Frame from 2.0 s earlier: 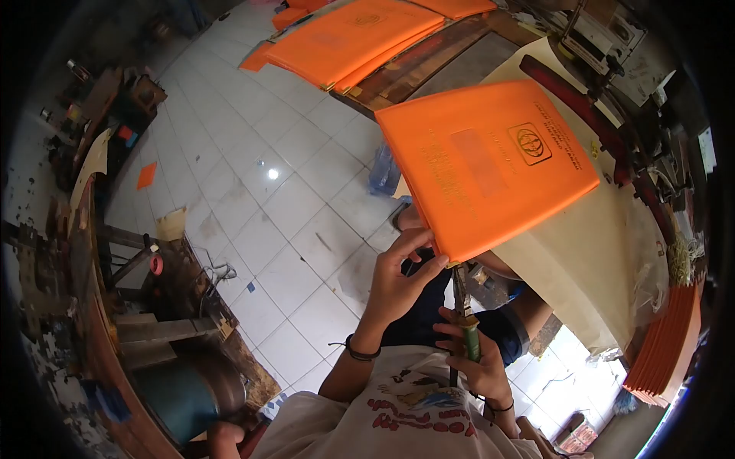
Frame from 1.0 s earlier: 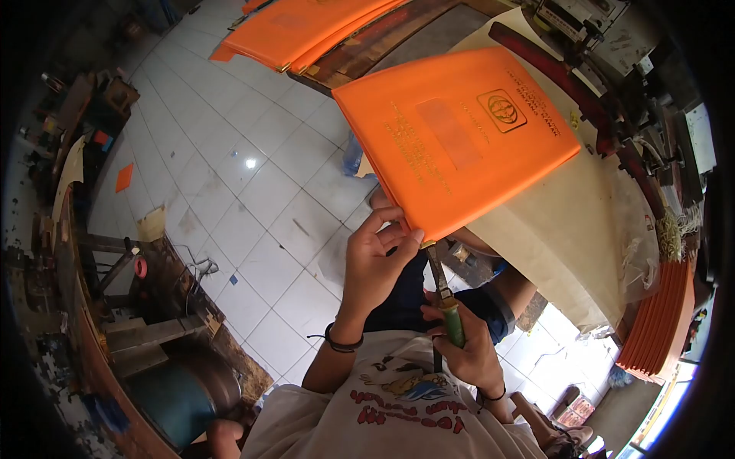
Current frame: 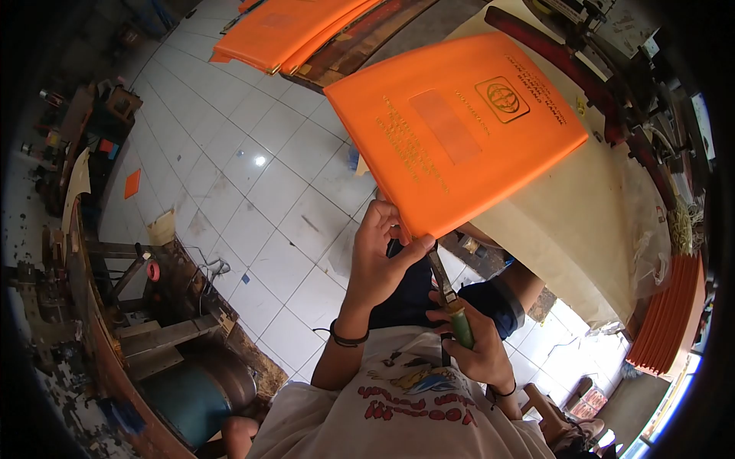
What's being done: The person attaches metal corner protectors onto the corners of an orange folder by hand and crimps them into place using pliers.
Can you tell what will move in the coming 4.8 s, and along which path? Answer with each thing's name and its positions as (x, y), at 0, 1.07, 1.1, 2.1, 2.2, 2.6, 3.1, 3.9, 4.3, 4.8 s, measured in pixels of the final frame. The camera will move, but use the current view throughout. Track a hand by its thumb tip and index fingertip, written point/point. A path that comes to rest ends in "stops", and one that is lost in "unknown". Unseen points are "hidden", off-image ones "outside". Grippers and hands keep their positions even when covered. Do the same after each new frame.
orange folder with gold print: (450, 126) (450, 126) (449, 125) (449, 125) (450, 125) (451, 124) (459, 123) (469, 100) stops
green and yellow handled pliers: (450, 301) (441, 296) (441, 296) (469, 290) (466, 294) (464, 297) (501, 294) (506, 295) (496, 291) (485, 288)
gold metal corner protector: hidden hidden hidden (424, 246) (426, 246) (425, 245) (425, 243) (436, 207) stops
left hand: (427, 238)/(410, 214) (424, 230)/(410, 217) (424, 231)/(409, 217) (424, 243)/(407, 222) (423, 240)/(409, 222) (427, 240)/(409, 217) (432, 247)/(423, 205) (462, 201)/(460, 175) (455, 202)/(454, 171) (450, 217)/(453, 178)
right hand: (451, 343)/(431, 312) (446, 341)/(426, 310) (445, 341)/(425, 310) (468, 336)/(449, 309) (467, 336)/(447, 310) (465, 335)/(447, 314) (488, 334)/(480, 319) (489, 335)/(486, 313) (481, 332)/(477, 310) (476, 328)/(470, 308)

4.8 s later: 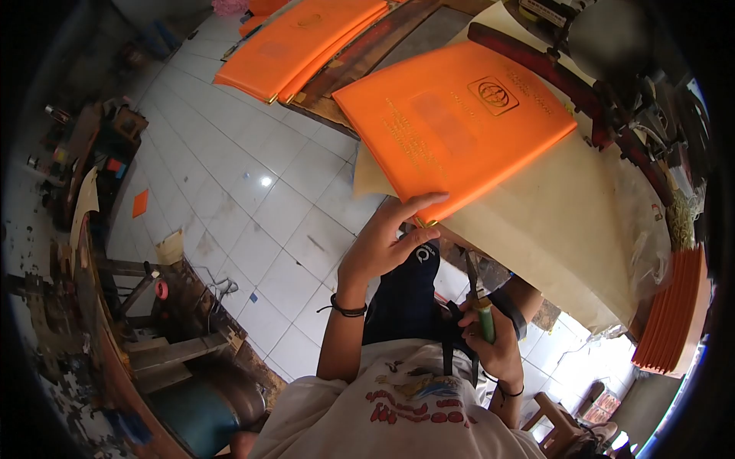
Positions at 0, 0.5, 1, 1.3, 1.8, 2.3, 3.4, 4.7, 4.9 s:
green and yellow handled pliers: (479, 299) (468, 301) (473, 305) (477, 304) (490, 306) (491, 307) (460, 301) (459, 276) (461, 277)
left hand: (438, 233)/(440, 196) (438, 232)/(444, 195) (437, 234)/(426, 184) (434, 220)/(405, 195) (432, 211)/(442, 206) (437, 214)/(437, 180) (416, 196)/(428, 196) (424, 205)/(430, 207) (426, 209)/(430, 210)
right hand: (471, 338)/(464, 319) (461, 339)/(452, 322) (464, 345)/(456, 330) (465, 345)/(461, 321) (476, 345)/(472, 328) (474, 349)/(472, 323) (462, 348)/(445, 302) stops

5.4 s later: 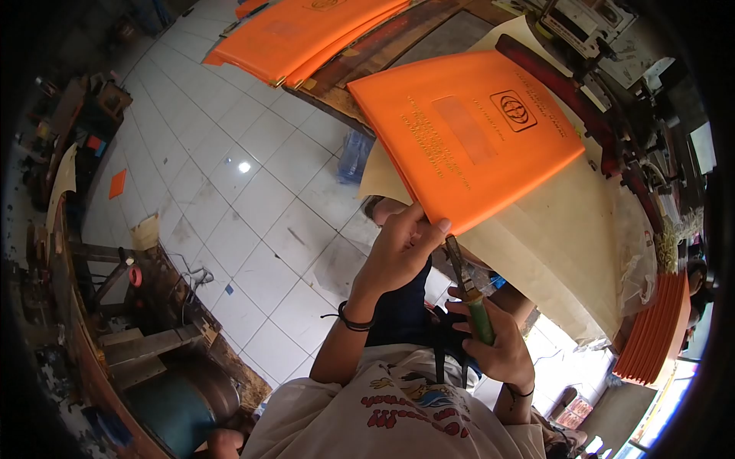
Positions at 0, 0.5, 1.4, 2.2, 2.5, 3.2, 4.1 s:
green and yellow handled pliers: (471, 293) (468, 291) (471, 293) (473, 294) (479, 297) (494, 299) (489, 303)
left hand: (447, 222)/(448, 220) (447, 222)/(446, 220) (449, 239)/(448, 213) (452, 241)/(447, 206) (451, 239)/(445, 205) (459, 236)/(449, 206) (457, 241)/(450, 209)
right hand: (472, 344)/(452, 302) (470, 346)/(451, 300) (474, 343)/(455, 299) (470, 348)/(454, 311) (478, 348)/(464, 306) (487, 352)/(482, 324) (483, 354)/(471, 325)

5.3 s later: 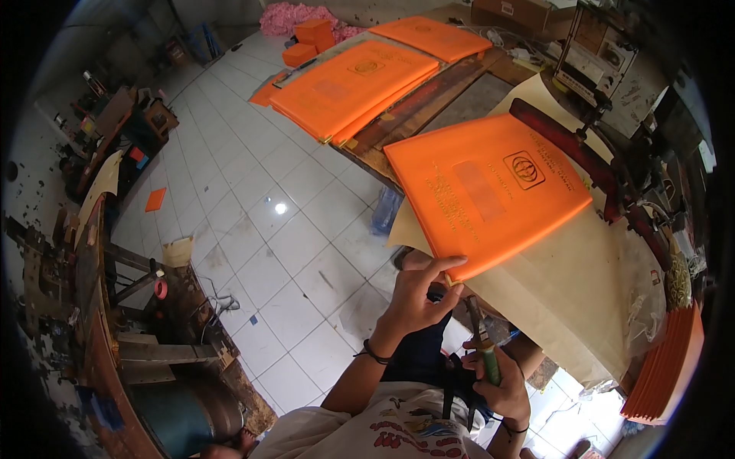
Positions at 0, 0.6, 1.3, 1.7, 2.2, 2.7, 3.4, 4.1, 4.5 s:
orange folder with gold print: (483, 189) (484, 189) (486, 191) (486, 189) (486, 190) (484, 191) (484, 191) (490, 195) (512, 202)
green and yellow handled pliers: (483, 342) (482, 342) (485, 343) (487, 342) (484, 343) (481, 342) (482, 343) (546, 339) (599, 296)
gold metal corner protector: (451, 281) (452, 280) (453, 280) (451, 280) (451, 281) (453, 281) (458, 281) (464, 282) (485, 294)
left hand: (457, 285)/(461, 260) (461, 285)/(461, 260) (457, 290)/(458, 260) (463, 286)/(459, 260) (462, 292)/(460, 259) (467, 292)/(460, 259) (460, 282)/(463, 264) (463, 270)/(468, 259) (504, 298)/(507, 285)
right hand: (477, 386)/(471, 364) (476, 385)/(475, 372) (477, 385)/(476, 371) (480, 384)/(473, 366) (480, 382)/(473, 366) (480, 383)/(467, 349) (477, 389)/(462, 351) (532, 378)/(531, 342) (589, 322)/(602, 306)

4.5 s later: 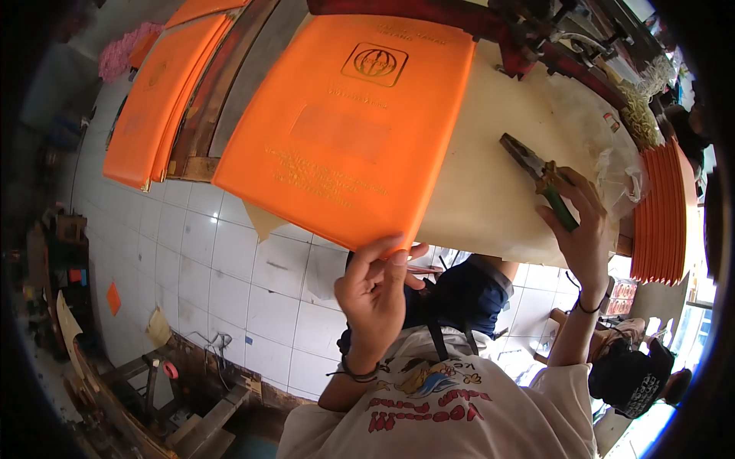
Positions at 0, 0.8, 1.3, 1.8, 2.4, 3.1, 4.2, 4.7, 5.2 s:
orange folder with gold print: (348, 124) (375, 125) (369, 127) (367, 129) (368, 131) (366, 131) (362, 120) (363, 127) (359, 127)
green and yellow handled pliers: (546, 178) (545, 162) stops
gold metal corner protector: (372, 258) (439, 255) (433, 255) (437, 251) (429, 252) (429, 255) (435, 256) stops
left hand: (399, 253)/(398, 232) (430, 237)/(430, 226) (417, 249)/(424, 232) (427, 258)/(425, 226) (415, 256)/(428, 226) (427, 274)/(389, 230) (383, 238)/(411, 250) (394, 229)/(408, 275) (399, 231)/(416, 257)
right hand: (546, 212)/(555, 186) (430, 275)/(446, 248) (430, 263)/(442, 245) (432, 262)/(442, 241) (428, 262)/(436, 247) (424, 263)/(438, 243) (425, 267)/(444, 241) (432, 272)/(440, 262) (434, 272)/(444, 261)

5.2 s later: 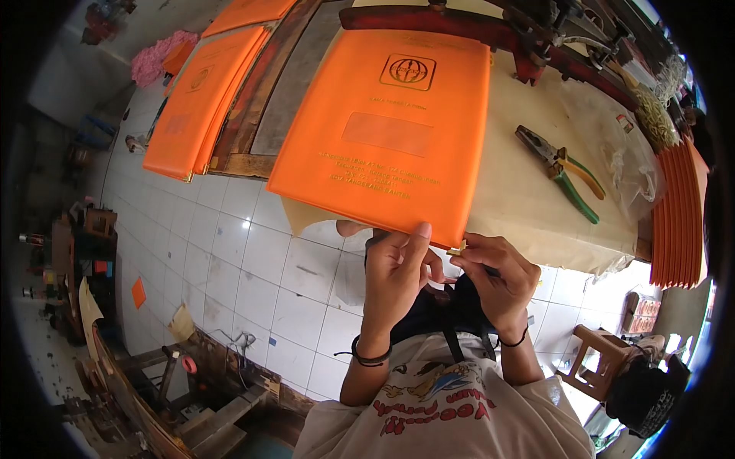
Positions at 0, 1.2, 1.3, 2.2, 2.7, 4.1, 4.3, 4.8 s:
orange folder with gold print: (388, 129) (395, 126) (395, 126) (394, 125) (395, 128) (423, 139) (426, 140) (446, 161)
green and yellow handled pliers: (558, 163) (558, 163) (558, 163) (558, 163) (558, 163) (561, 278) (525, 306) (531, 319)
gold metal corner protector: (457, 250) (448, 246) (448, 245) (452, 247) (450, 245) (502, 244) (502, 244) (531, 250)
left hand: (422, 220)/(439, 247) (430, 225)/(442, 247) (429, 227)/(439, 247) (434, 229)/(446, 233) (433, 228)/(446, 242) (400, 234)/(424, 237) (416, 215)/(432, 224) (509, 310)/(506, 306)
right hand: (455, 263)/(465, 252) (454, 257)/(458, 248) (452, 258)/(458, 247) (451, 257)/(459, 233) (454, 260)/(467, 236) (558, 320)/(536, 317) (508, 354)/(501, 342) (515, 368)/(507, 336)

